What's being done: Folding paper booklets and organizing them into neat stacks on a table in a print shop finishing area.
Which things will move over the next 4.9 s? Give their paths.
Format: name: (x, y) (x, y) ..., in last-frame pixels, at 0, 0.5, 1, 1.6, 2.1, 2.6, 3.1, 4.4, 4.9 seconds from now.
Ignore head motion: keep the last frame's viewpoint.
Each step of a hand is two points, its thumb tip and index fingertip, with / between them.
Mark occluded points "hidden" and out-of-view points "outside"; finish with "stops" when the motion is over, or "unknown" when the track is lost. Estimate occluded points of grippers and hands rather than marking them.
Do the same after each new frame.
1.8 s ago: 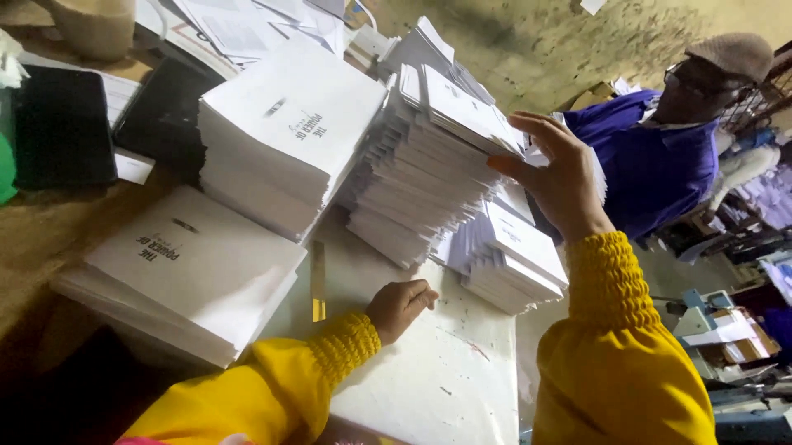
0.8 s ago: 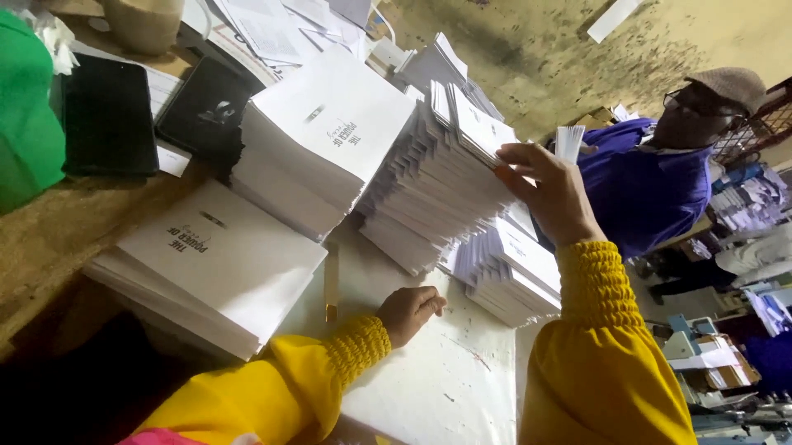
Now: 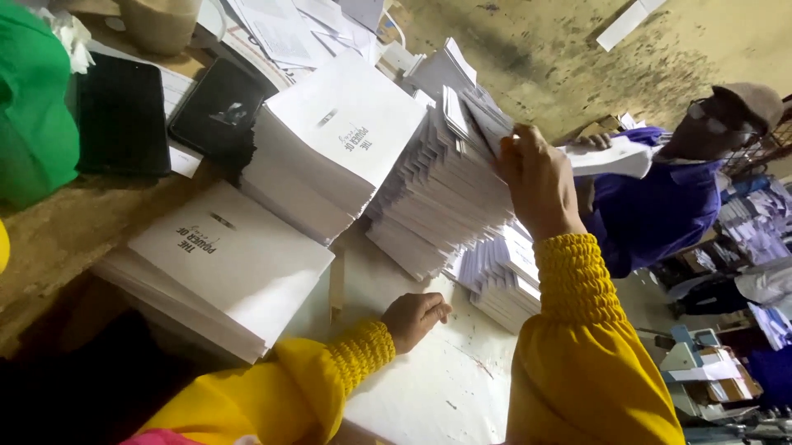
bundle of folded white booklet sections: (490, 124) (655, 227) (550, 417) (464, 411) (488, 416) (476, 379) (444, 425) (444, 383) (435, 378)
left hand: (448, 303)/(442, 322) (454, 312)/(447, 321) (474, 381)/(466, 401) (451, 403)/(454, 381) (494, 420)/(482, 395) (476, 386)/(462, 375) (444, 437)/(448, 430) (439, 411)/(435, 403) (409, 375)/(411, 345)
right hand: (506, 145)/(510, 136) (759, 289)/(739, 301) outside outside (483, 436)/(499, 418) (475, 434)/(483, 414) outside/(480, 413) (491, 417)/(472, 400) (469, 426)/(473, 402)

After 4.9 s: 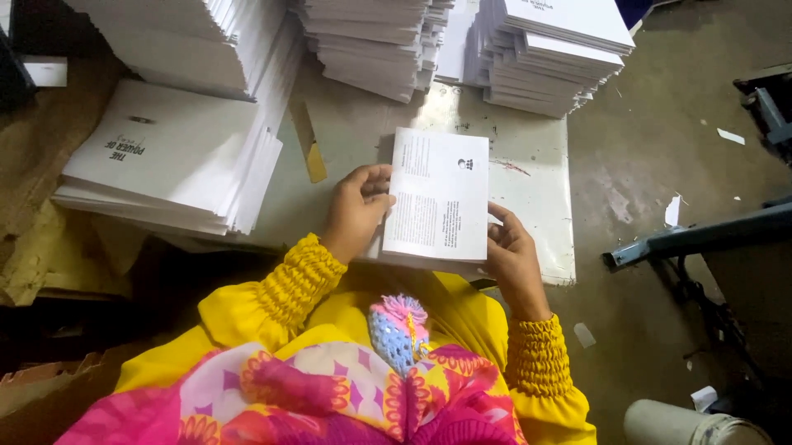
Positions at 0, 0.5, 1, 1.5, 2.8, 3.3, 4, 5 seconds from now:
bundle of folded white booklet sections: (438, 198) (435, 181) (428, 187) (434, 190) (433, 192) (432, 190) (427, 198) (423, 189)
left hand: (395, 202)/(391, 172) (404, 169)/(409, 160) (378, 157)/(388, 169) (389, 163)/(405, 165) (394, 162)/(402, 158) (396, 163)/(408, 156) (400, 184)/(391, 161) (384, 161)/(404, 157)
right hand: (470, 230)/(483, 206) (495, 223)/(487, 205) (451, 239)/(490, 199) (486, 203)/(469, 205) (474, 253)/(496, 206) (445, 241)/(486, 204) (477, 225)/(470, 217) (444, 243)/(481, 208)

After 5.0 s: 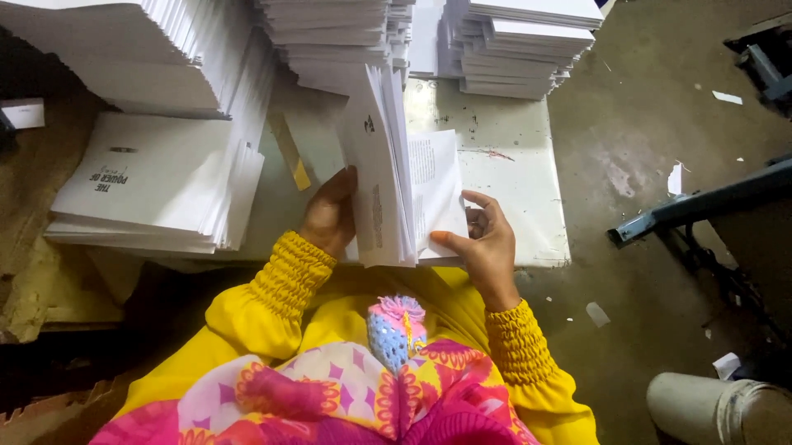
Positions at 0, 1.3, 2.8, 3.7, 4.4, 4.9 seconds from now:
bundle of folded white booklet sections: (402, 183) (395, 187) (397, 187) (398, 197) (470, 144) (487, 163)
left hand: (357, 160)/(378, 154) (344, 165)/(369, 150) (356, 167)/(376, 172) (351, 171)/(360, 156) (377, 173)/(359, 195) (402, 192)/(413, 156)
right hand: (430, 234)/(463, 195) (464, 218)/(459, 201) (419, 232)/(448, 199) (440, 228)/(451, 191) (582, 213)/(511, 217) (492, 204)/(523, 177)

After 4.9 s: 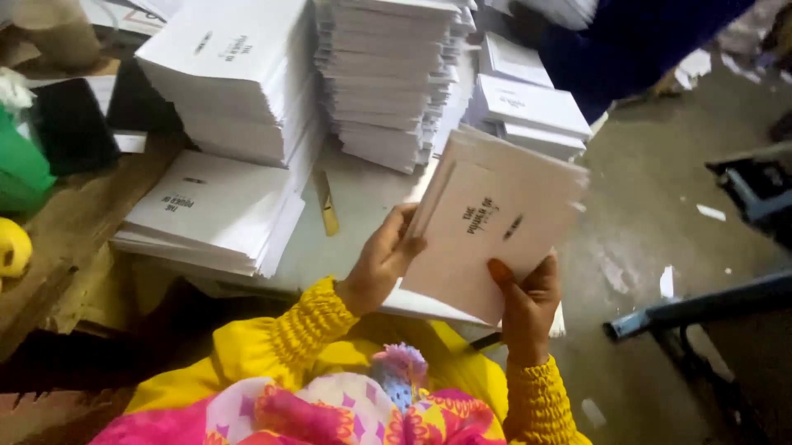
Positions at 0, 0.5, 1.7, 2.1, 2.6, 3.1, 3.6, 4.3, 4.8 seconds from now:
bundle of folded white booklet sections: (493, 225) (459, 246) (465, 233) (473, 236) (480, 240) (479, 242) (485, 243) (486, 243) (463, 249)
left hand: (424, 238)/(435, 212) (431, 236)/(422, 228) (424, 254)/(437, 244) (440, 256)/(455, 248) (448, 258)/(463, 250) (445, 259)/(465, 253) (453, 260)/(472, 254) (448, 259)/(468, 253) (409, 260)/(408, 247)
right hand: (495, 260)/(521, 241) (453, 254)/(478, 239) (476, 247)/(478, 238) (498, 250)/(486, 237) (502, 254)/(487, 236) (503, 257)/(488, 240) (504, 258)/(486, 241) (506, 260)/(487, 244) (460, 269)/(485, 243)

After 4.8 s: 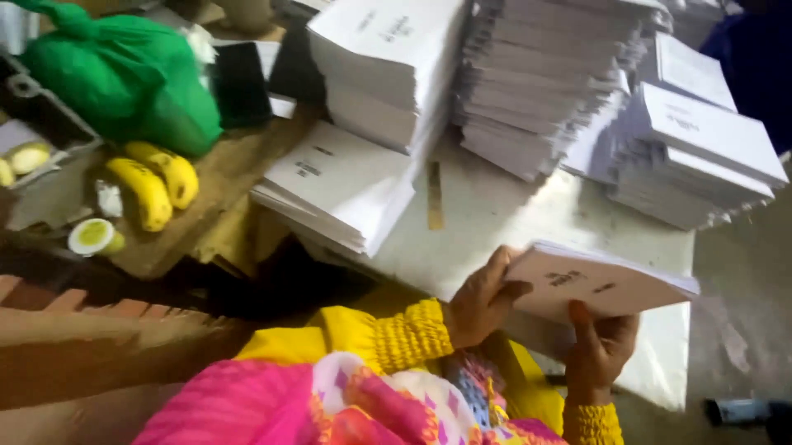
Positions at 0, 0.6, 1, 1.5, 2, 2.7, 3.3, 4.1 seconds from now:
bundle of folded white booklet sections: (592, 287) (403, 152) (330, 177) stops
bundle of folded white booklet sections: hidden outside outside outside outside (654, 7) (555, 238) (595, 272)
left hand: (528, 283)/(528, 268) (370, 214)/(366, 163) (399, 312)/(387, 321) (409, 304)/(395, 313) (419, 301)/(415, 304) (426, 307)/(423, 312) (517, 252)/(523, 236) (561, 263)/(551, 245)
right hand: (579, 306)/(615, 284) (453, 222)/(461, 235) (393, 188)/(408, 190) (550, 72)/(544, 67) outside/(673, 5) outside (558, 326)/(567, 313) (583, 289)/(617, 264)

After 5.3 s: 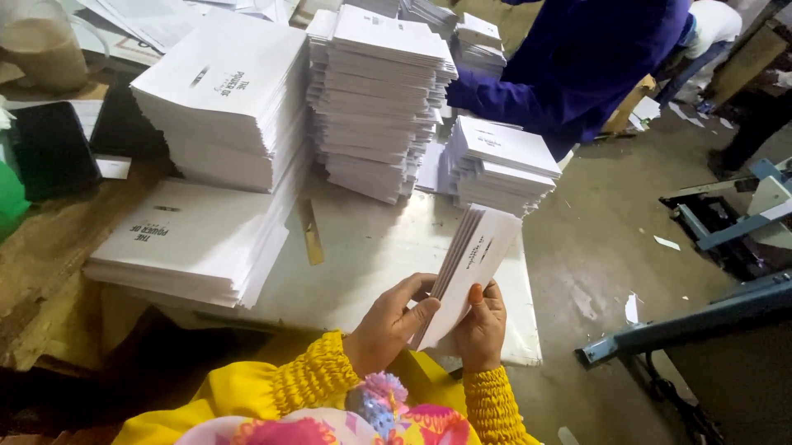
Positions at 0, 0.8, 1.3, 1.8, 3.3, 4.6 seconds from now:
bundle of folded white booklet sections: (468, 274) (465, 272) (468, 276) (469, 276) (446, 264) (434, 280)
left hand: (439, 304)/(448, 283) (427, 288)/(443, 279) (436, 297)/(450, 282) (431, 293)/(445, 276) (390, 280)/(394, 272) (386, 301)/(401, 289)
right hand: (479, 286)/(471, 267) (480, 280)/(472, 268) (483, 283)/(474, 268) (484, 284)/(475, 267) (484, 287)/(487, 286) (465, 309)/(470, 292)

